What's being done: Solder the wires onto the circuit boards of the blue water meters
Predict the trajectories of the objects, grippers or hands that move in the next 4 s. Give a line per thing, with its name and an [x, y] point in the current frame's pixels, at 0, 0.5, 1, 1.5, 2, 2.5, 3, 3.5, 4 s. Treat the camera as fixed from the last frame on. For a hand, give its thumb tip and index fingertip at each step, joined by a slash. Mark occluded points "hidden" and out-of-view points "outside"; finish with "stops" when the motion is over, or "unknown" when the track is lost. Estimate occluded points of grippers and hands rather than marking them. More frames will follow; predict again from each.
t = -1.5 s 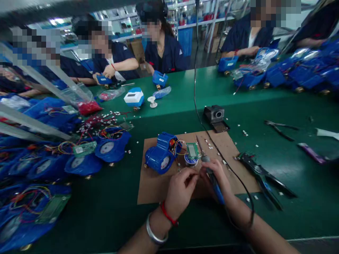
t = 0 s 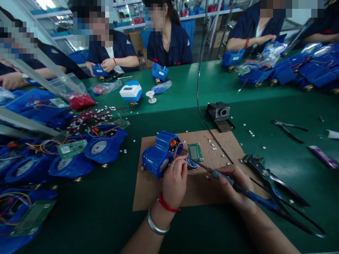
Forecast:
blue-handled soldering iron: [233, 184] [233, 184] [232, 182] [232, 181] [234, 181] [233, 181] [233, 180] stops

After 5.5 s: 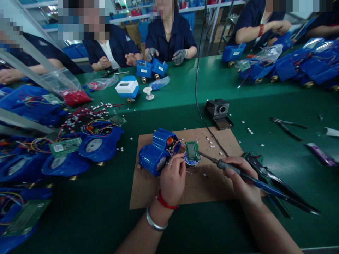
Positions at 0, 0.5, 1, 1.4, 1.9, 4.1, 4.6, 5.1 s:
blue-handled soldering iron: [237, 172] [237, 172] [238, 170] [238, 168] [239, 164] hidden hidden [234, 108]
thin red wire lead: [180, 153] [180, 153] [176, 163] [177, 159] [177, 184] hidden hidden hidden
left hand: [183, 163]/[186, 163] [184, 164]/[188, 163] [178, 186]/[181, 181] [176, 172]/[183, 165] [179, 215]/[187, 207] [175, 176]/[181, 167] unknown
right hand: [225, 169]/[224, 162] [225, 169]/[224, 162] [230, 167]/[227, 159] [231, 166]/[230, 158] [235, 164]/[234, 156] unknown

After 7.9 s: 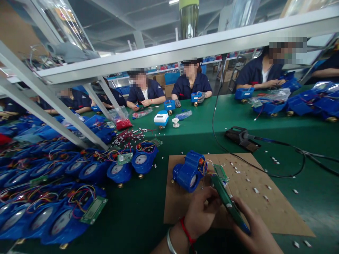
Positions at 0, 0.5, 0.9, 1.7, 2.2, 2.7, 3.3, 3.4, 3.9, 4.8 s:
black and green wire stripper: [227, 200] [265, 212] [268, 228] [265, 228] [264, 227] [263, 209] [291, 202] stops
thin red wire lead: [216, 189] [220, 195] [225, 197] [226, 198] [225, 197] [212, 185] [211, 185] [211, 186] [210, 187] [213, 187]
left hand: [224, 200]/[226, 202] [220, 197]/[223, 201] [220, 198]/[224, 202] [218, 199]/[224, 201] [218, 199]/[223, 202] [211, 186]/[212, 189] [209, 186]/[210, 186] [209, 186]/[210, 186] [220, 204]/[227, 204] [209, 190]/[213, 186]
right hand: [233, 221]/[227, 200] [247, 217]/[241, 210] [286, 253]/[249, 242] [275, 249]/[254, 251] [269, 252]/[255, 253] [260, 230]/[254, 213] [233, 211]/[224, 202] [216, 209]/[209, 200] [223, 212]/[214, 207] [232, 213]/[224, 195]

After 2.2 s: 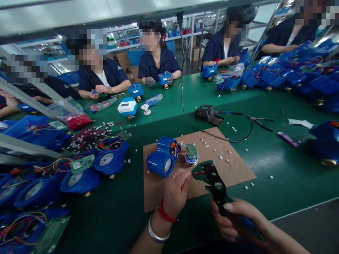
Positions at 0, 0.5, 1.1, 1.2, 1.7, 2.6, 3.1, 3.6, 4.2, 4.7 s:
blue-handled soldering iron: [219, 113] [219, 113] [219, 113] [219, 113] [219, 113] [219, 113] [219, 113] [228, 125] [244, 148] [224, 174]
black and green wire stripper: [220, 193] [223, 174] [241, 162] stops
thin red wire lead: [194, 174] [183, 166] [183, 166] [183, 166] [183, 167] [185, 167] [184, 173] [183, 175] [182, 174] [181, 171]
left hand: [188, 177]/[193, 178] [182, 167]/[184, 169] [181, 167]/[183, 167] [181, 167]/[183, 167] [193, 179]/[198, 177] [182, 170]/[185, 166] [182, 176]/[186, 175] [181, 180]/[186, 179] [181, 177]/[184, 177] [182, 178]/[184, 182]
right hand: [227, 207]/[217, 212] [222, 189]/[219, 177] [203, 182]/[196, 177] [189, 185]/[183, 179] [196, 185]/[189, 183] [203, 184]/[196, 170] [223, 129]/[224, 127] unknown

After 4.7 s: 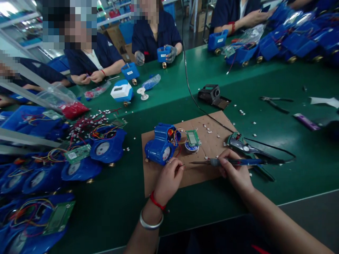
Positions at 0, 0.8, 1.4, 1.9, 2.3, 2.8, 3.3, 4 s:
blue-handled soldering iron: [227, 162] [224, 162] [226, 161] [228, 162] [226, 164] [225, 164] [230, 163] [249, 105]
right hand: [219, 159]/[221, 163] [215, 160]/[217, 164] [218, 159]/[220, 162] [219, 159]/[221, 162] [217, 160]/[219, 164] [216, 161]/[218, 164] [221, 159]/[222, 163] [237, 106]/[238, 104]

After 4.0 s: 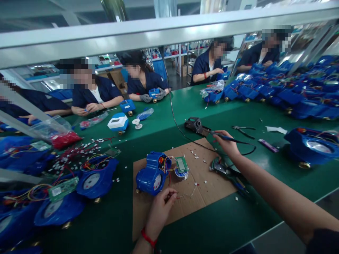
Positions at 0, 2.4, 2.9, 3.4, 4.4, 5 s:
blue-handled soldering iron: [220, 135] hidden hidden [229, 132] hidden [190, 166]

